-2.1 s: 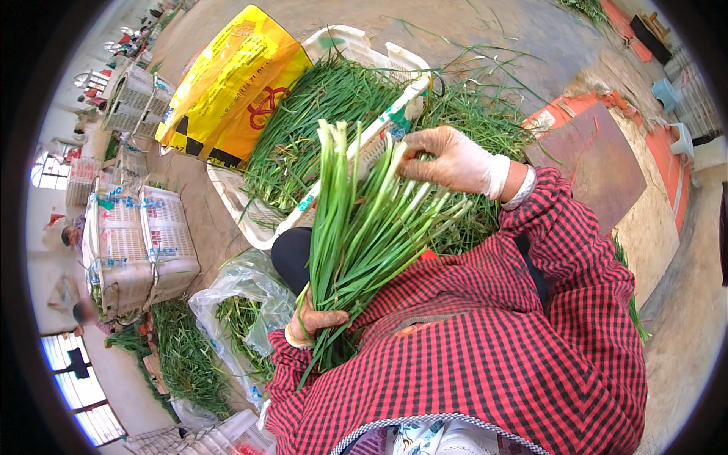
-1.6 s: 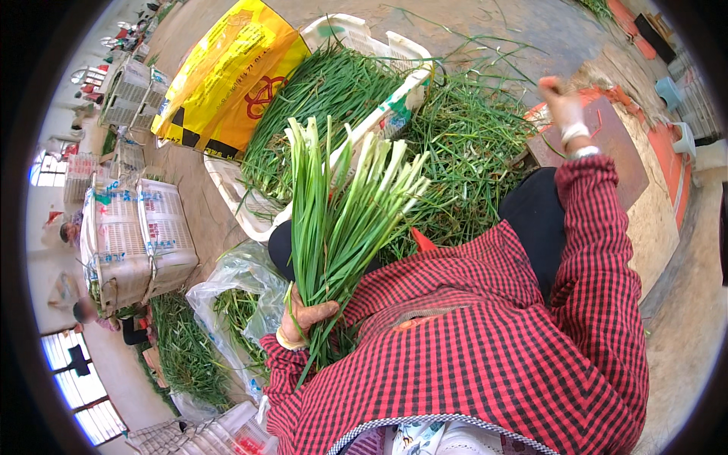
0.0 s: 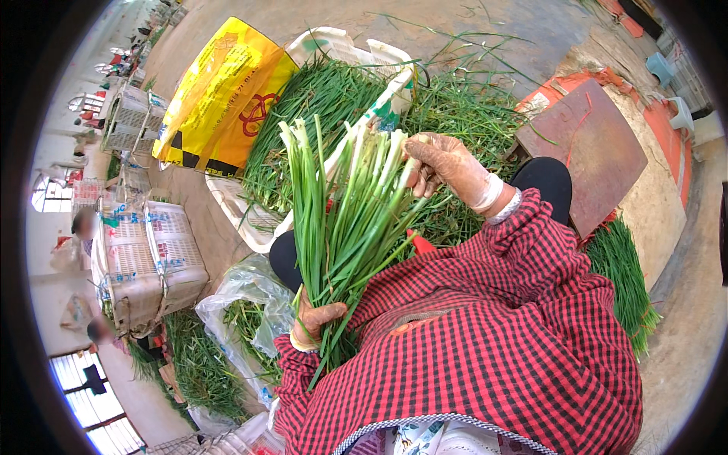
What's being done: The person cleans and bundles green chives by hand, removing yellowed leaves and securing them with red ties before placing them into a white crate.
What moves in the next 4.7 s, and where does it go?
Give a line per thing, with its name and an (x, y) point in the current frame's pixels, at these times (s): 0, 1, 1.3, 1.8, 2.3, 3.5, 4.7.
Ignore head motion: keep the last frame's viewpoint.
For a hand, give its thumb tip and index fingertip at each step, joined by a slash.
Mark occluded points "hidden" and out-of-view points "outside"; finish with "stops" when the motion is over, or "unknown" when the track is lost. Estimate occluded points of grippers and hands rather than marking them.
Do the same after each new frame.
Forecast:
bunch of green chives: (341, 225) (323, 223) (291, 212) (373, 181) (381, 202) (341, 204) (361, 219)
left hand: (342, 308)/(339, 270) (330, 303)/(333, 269) (314, 276)/(311, 248) (367, 252)/(329, 209) (383, 274)/(400, 249) (361, 265)/(363, 238) (374, 284)/(378, 252)
right hand: (407, 151)/(403, 162) (373, 216)/(378, 213) (440, 261)/(438, 257) (374, 220)/(353, 191) (385, 228)/(368, 203) (420, 187)/(411, 174) (406, 141)/(414, 154)

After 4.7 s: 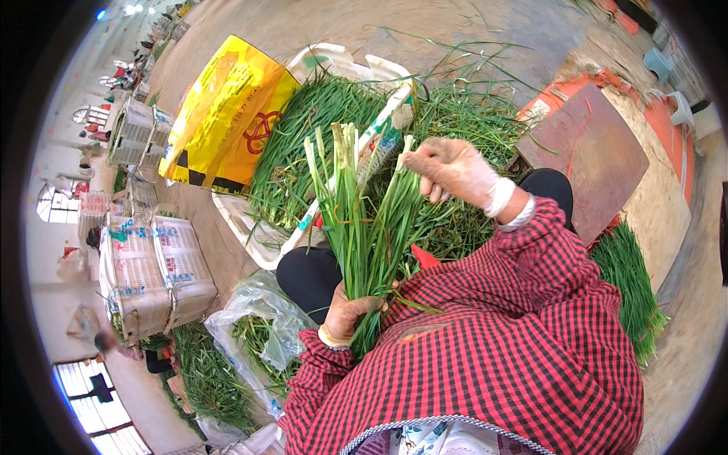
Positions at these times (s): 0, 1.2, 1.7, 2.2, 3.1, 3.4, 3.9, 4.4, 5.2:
bunch of green chives: (364, 237) (368, 235) (358, 234) (358, 243) (376, 246) (377, 249) (383, 245) stops
left hand: (378, 300)/(382, 268) (380, 304)/(387, 267) (373, 302)/(380, 269) (366, 312)/(384, 276) (378, 320)/(401, 288) (384, 321)/(403, 285) (392, 313)/(404, 279) (384, 316)/(400, 276) (387, 319)/(399, 283)
right hand: (404, 162)/(414, 173) (415, 155)/(410, 158) (491, 150)/(491, 134) (432, 145)/(425, 163) (372, 187)/(366, 183) (359, 208)/(357, 191) (373, 204)/(377, 204) (531, 68)/(501, 71) (381, 173)/(382, 184)

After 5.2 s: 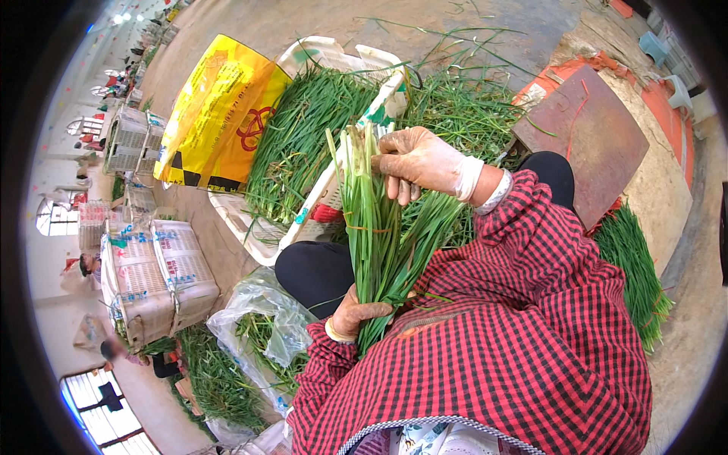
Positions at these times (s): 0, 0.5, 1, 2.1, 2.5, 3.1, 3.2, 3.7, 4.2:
bunch of green chives: (381, 233) (355, 233) (366, 229) (361, 235) (372, 232) (378, 228) (370, 227) (371, 217) (357, 219)
left hand: (388, 311)/(398, 273) (364, 298)/(373, 264) (384, 291)/(382, 256) (372, 302)/(374, 264) (380, 309)/(385, 274) (387, 298)/(387, 260) (386, 292)/(385, 254) (389, 275)/(381, 240) (379, 271)/(371, 235)
right hand: (374, 161)/(376, 172) (589, 34)/(565, 35) (377, 164)/(377, 154) (459, 139)/(454, 129) (367, 128)/(368, 142) (667, 69)/(652, 67) (692, 155)/(684, 159) (349, 168)/(362, 165) (469, 169)/(459, 144)

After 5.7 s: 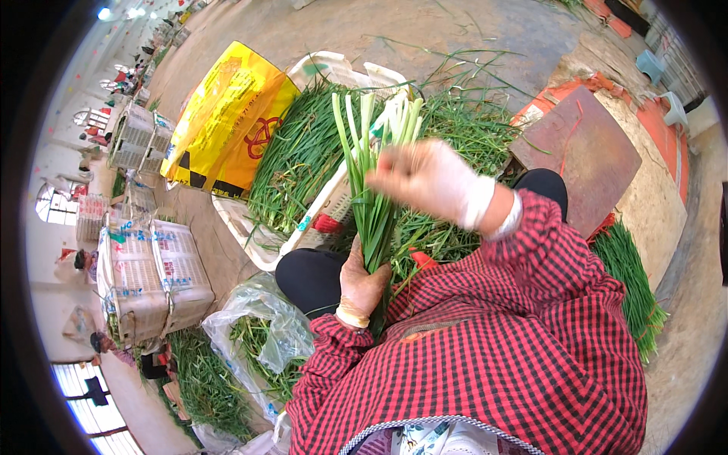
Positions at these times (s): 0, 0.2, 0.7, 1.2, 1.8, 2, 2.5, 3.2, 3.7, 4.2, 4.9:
bunch of green chives: (375, 214) (382, 209) (390, 209) (356, 210) (448, 135) (474, 131) (426, 178) (465, 157) (426, 189) (467, 158) (400, 200)
left hand: (386, 265)/(372, 231) (386, 263)/(369, 228) (398, 272)/(393, 228) (373, 266)/(375, 234) (460, 216)/(427, 158) (376, 192)/(382, 173) (327, 111)/(327, 107) (198, 194)/(208, 180) (359, 127)/(350, 120) (199, 175)/(209, 160) (354, 149)/(359, 130)
right hand: (375, 192)/(391, 190) (377, 151)/(392, 153) (460, 88)/(445, 106) (480, 190)/(480, 160) (427, 143)/(422, 125) (465, 146)/(449, 132) (444, 225)/(428, 205) (470, 190)/(451, 173) (445, 236)/(431, 215) (473, 194)/(452, 176) (419, 244)/(416, 173)

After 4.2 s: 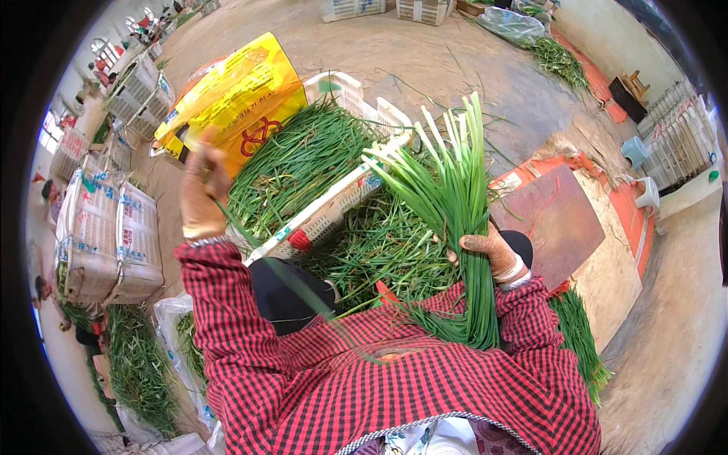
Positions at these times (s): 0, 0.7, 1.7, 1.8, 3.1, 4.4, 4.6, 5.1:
bunch of green chives: (461, 210) (393, 233) (397, 261) (397, 262) (300, 200) (256, 288) (260, 260) (374, 286)
left hand: (206, 149)/(220, 139) (368, 176)/(372, 160) (395, 210)/(398, 170) (392, 209)/(396, 171) (234, 126)/(242, 119) (122, 285)/(131, 280) (141, 242)/(151, 228) (408, 218)/(403, 187)
right hand: (461, 242)/(442, 223) (402, 277)/(411, 213) (438, 198)/(436, 205) (442, 195)/(440, 201) (417, 195)/(417, 163) (382, 304)/(377, 292) (435, 236)/(435, 221) (330, 261)/(324, 211)

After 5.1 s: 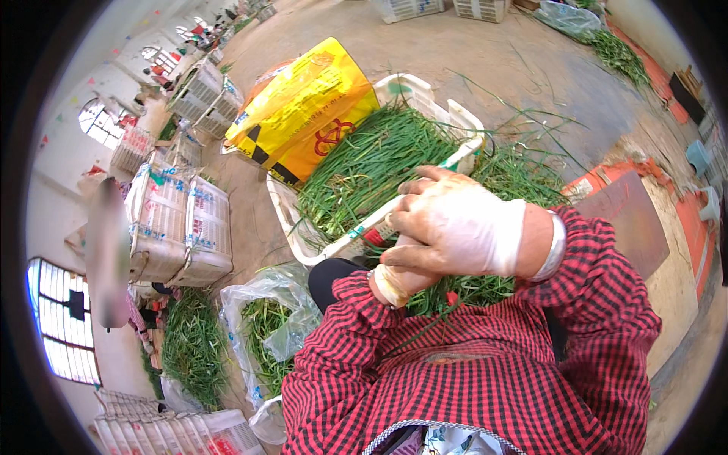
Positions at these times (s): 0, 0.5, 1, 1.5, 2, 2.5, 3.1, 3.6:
bunch of green chives: (438, 290) (436, 220) (582, 195) (687, 229) (606, 238) stops
left hand: (475, 227)/(472, 195) (426, 144)/(436, 132) (496, 148)/(499, 143) (573, 232)/(575, 230) (585, 258)/(578, 261) (573, 247)/(570, 251) (427, 211)/(428, 210) (591, 206)/(594, 197)
right hand: (399, 263)/(397, 215) (444, 277)/(414, 212) (575, 199)/(566, 167) (677, 227)/(683, 213) (590, 237)/(615, 211) (636, 232)/(636, 230) (615, 225)/(616, 217) (618, 242)/(623, 233)

